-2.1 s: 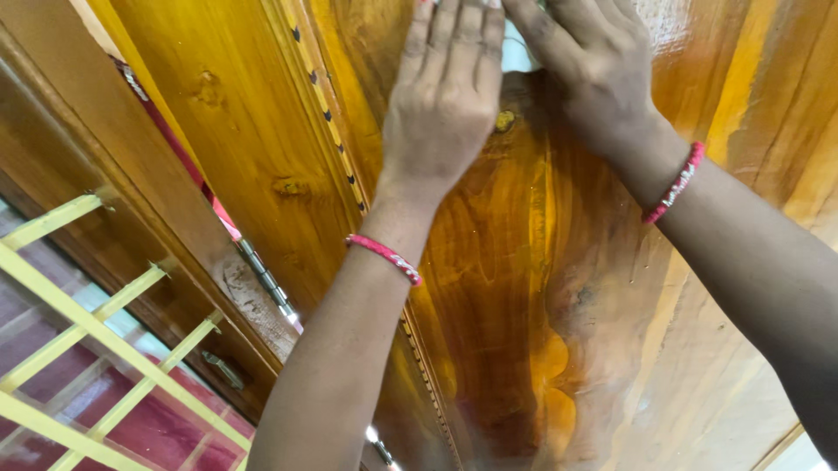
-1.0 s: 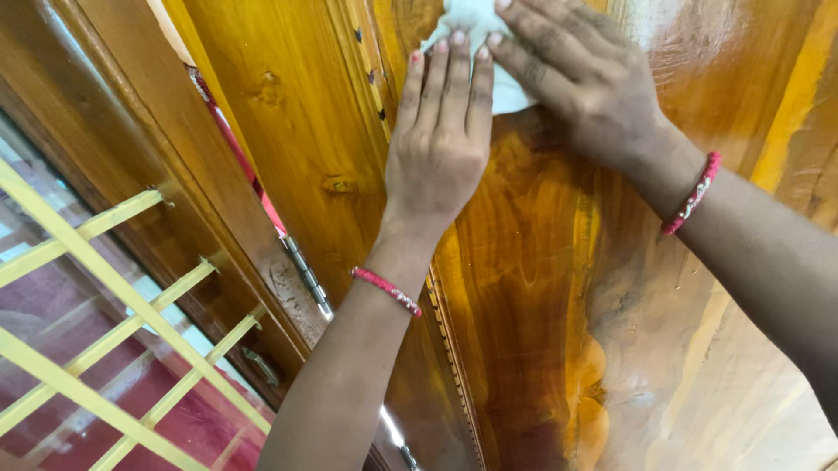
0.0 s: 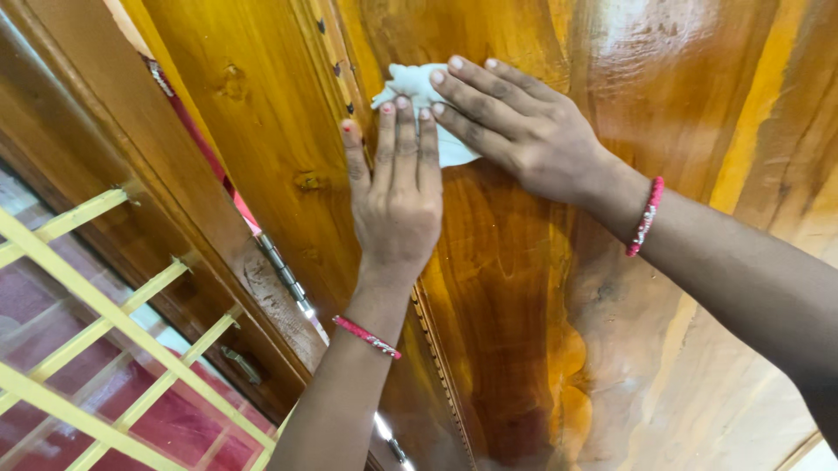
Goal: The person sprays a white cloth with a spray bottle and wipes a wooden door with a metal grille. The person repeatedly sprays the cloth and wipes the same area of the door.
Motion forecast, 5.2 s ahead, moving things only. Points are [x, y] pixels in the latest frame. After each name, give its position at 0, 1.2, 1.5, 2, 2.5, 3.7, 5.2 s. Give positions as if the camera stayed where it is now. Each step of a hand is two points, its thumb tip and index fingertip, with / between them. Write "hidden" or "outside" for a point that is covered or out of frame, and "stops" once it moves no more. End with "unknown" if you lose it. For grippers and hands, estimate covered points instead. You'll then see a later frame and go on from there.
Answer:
white cloth: [432, 113] [522, 64] [594, 12] [647, 17] [677, 19] [681, 213] outside
left hand: [425, 143]/[426, 109] [509, 94]/[518, 60] [560, 50]/[576, 6] [598, 59]/[614, 17] [626, 59]/[644, 20] [662, 209]/[645, 193] outside
right hand: [476, 134]/[443, 103] [569, 90]/[539, 59] [630, 37]/outside [697, 27]/[674, 3] [744, 34]/[722, 4] [735, 208]/[702, 184] outside

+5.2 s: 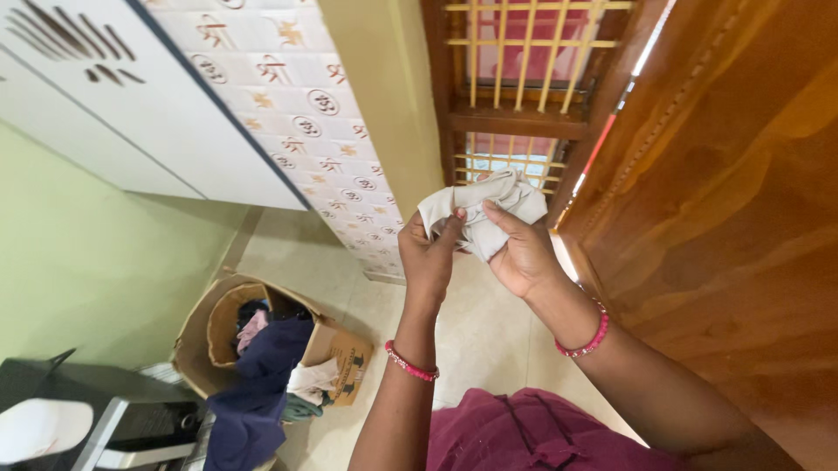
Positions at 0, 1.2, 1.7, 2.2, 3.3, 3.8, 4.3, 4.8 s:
white cloth: [482, 215] [111, 304] [258, 274] [447, 287] [630, 192] [612, 175] [610, 182] [633, 206]
white spray bottle with red trigger: [31, 432] outside [56, 353] [102, 343] [433, 231] [417, 205] [415, 221] [437, 250]
left hand: [459, 212]/[460, 207] outside [112, 306]/[108, 303] [298, 228]/[298, 235] [507, 254]/[554, 237] [502, 236]/[539, 218] [508, 246]/[540, 228] [526, 258]/[557, 241]
right hand: [488, 206]/[485, 182] [104, 303]/[114, 279] [257, 271]/[265, 254] [422, 287]/[426, 267] [718, 201]/[670, 151] [689, 180]/[654, 130] [687, 189]/[650, 139] [715, 214]/[671, 160]

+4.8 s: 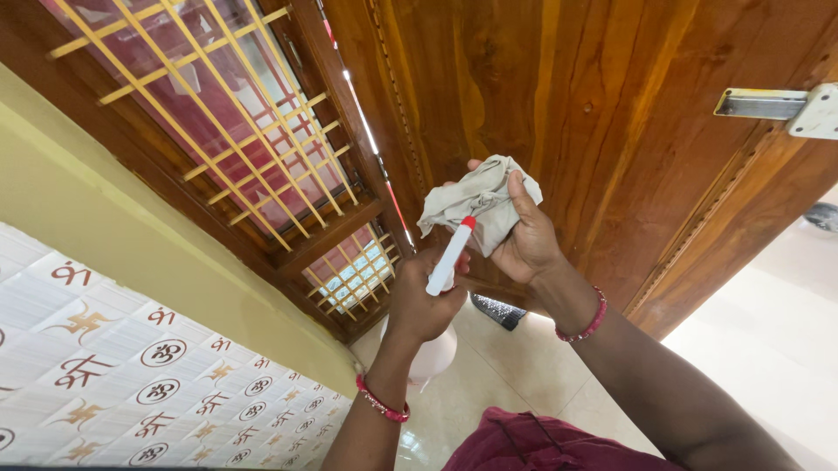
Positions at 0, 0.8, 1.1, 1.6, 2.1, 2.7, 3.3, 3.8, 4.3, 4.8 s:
white cloth: [482, 203] [422, 319] outside outside outside outside outside [442, 293] [456, 135] outside
white spray bottle with red trigger: [431, 318] outside outside hidden outside outside hidden hidden hidden hidden
left hand: [462, 285]/[465, 259] [382, 376]/[386, 360] outside outside outside outside outside [450, 323]/[437, 302] [436, 114]/[439, 110] outside
right hand: [519, 173]/[473, 167] [439, 276]/[401, 287] [319, 440]/[276, 462] outside outside outside outside [497, 262]/[432, 260] [479, 143]/[475, 124] outside

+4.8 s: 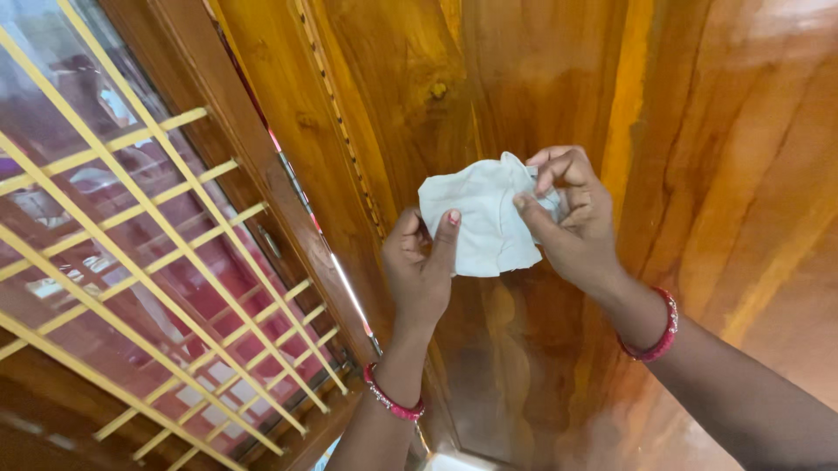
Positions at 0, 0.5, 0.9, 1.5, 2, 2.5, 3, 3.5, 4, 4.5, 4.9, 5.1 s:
white cloth: [487, 216] [399, 65] [363, 29] [370, 38] [366, 57] [363, 69] [361, 74] [375, 58] [382, 52] [395, 54] [362, 41] [387, 44]
left hand: [453, 213]/[452, 220] [380, 65]/[353, 57] [360, 56]/[336, 16] [375, 72]/[364, 23] [367, 79]/[361, 44] [363, 94]/[358, 59] [358, 97]/[353, 63] [371, 76]/[369, 47] [379, 67]/[379, 42] [388, 68]/[385, 53] [360, 61]/[357, 45] [380, 59]/[379, 41]
right hand: [521, 197]/[540, 189] [407, 117]/[402, 40] [389, 75]/[374, 17] [399, 65]/[371, 28] [393, 84]/[372, 55] [389, 93]/[371, 68] [381, 100]/[366, 71] [392, 79]/[376, 54] [408, 73]/[387, 55] [408, 76]/[396, 59] [390, 72]/[375, 49] [411, 65]/[395, 46]

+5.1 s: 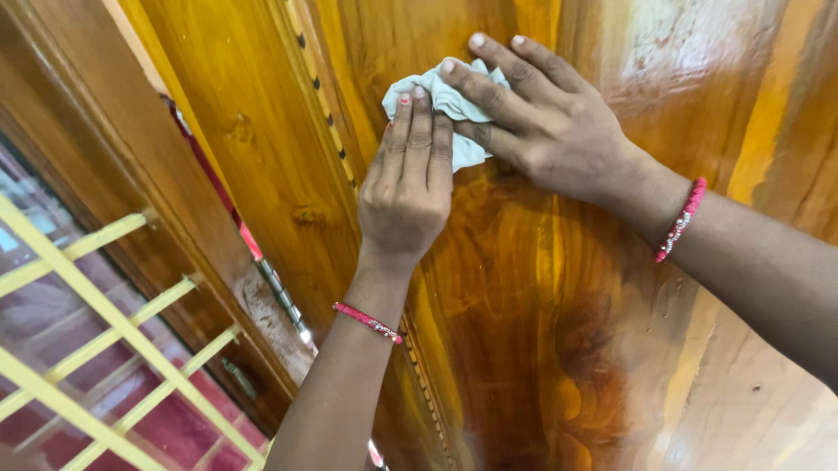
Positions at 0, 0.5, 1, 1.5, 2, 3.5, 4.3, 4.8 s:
white cloth: [445, 113] [470, 111] [481, 95] [487, 60] [534, 1] [659, 19] [675, 25] [695, 44]
left hand: [435, 132]/[433, 109] [464, 130]/[461, 117] [479, 113]/[479, 100] [488, 80]/[483, 69] [516, 27]/[517, 11] [630, 47]/[639, 23] [651, 64]/[657, 34] [663, 89]/[675, 60]
right hand: [482, 136]/[456, 114] [506, 118]/[478, 104] [523, 107]/[487, 87] [534, 99]/[513, 65] [571, 48]/outside [701, 38]/[685, 5] [721, 61]/[712, 23] [740, 91]/[727, 55]

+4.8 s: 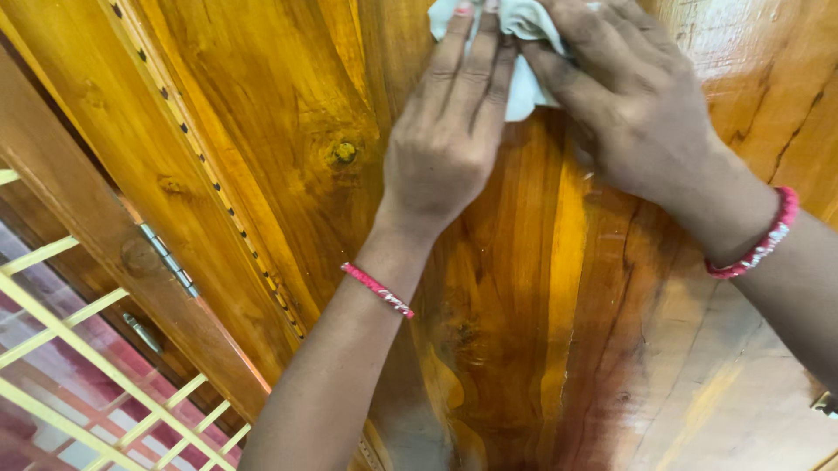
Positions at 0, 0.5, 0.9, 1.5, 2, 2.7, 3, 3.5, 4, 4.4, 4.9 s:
white cloth: [508, 42] [518, 73] [497, 108] [482, 106] [424, 119] [387, 134] [341, 159] [308, 161] [288, 156] [296, 145] [284, 131]
left hand: [491, 86]/[501, 57] [512, 112]/[523, 84] [495, 143]/[503, 119] [474, 134]/[482, 105] [402, 153]/[409, 116] [370, 173]/[366, 139] [331, 191]/[328, 159] [300, 190]/[298, 165] [282, 190]/[277, 163] [291, 171]/[293, 151] [284, 158]/[286, 135]
right hand: [544, 96]/[533, 57] [544, 107]/[538, 67] [524, 161]/[518, 111] [509, 128]/[495, 96] [450, 146]/[430, 107] [393, 156]/[385, 124] [358, 183]/[346, 156] [325, 189]/[306, 160] [300, 189]/[284, 158] [296, 168]/[287, 146] [296, 159]/[270, 132]

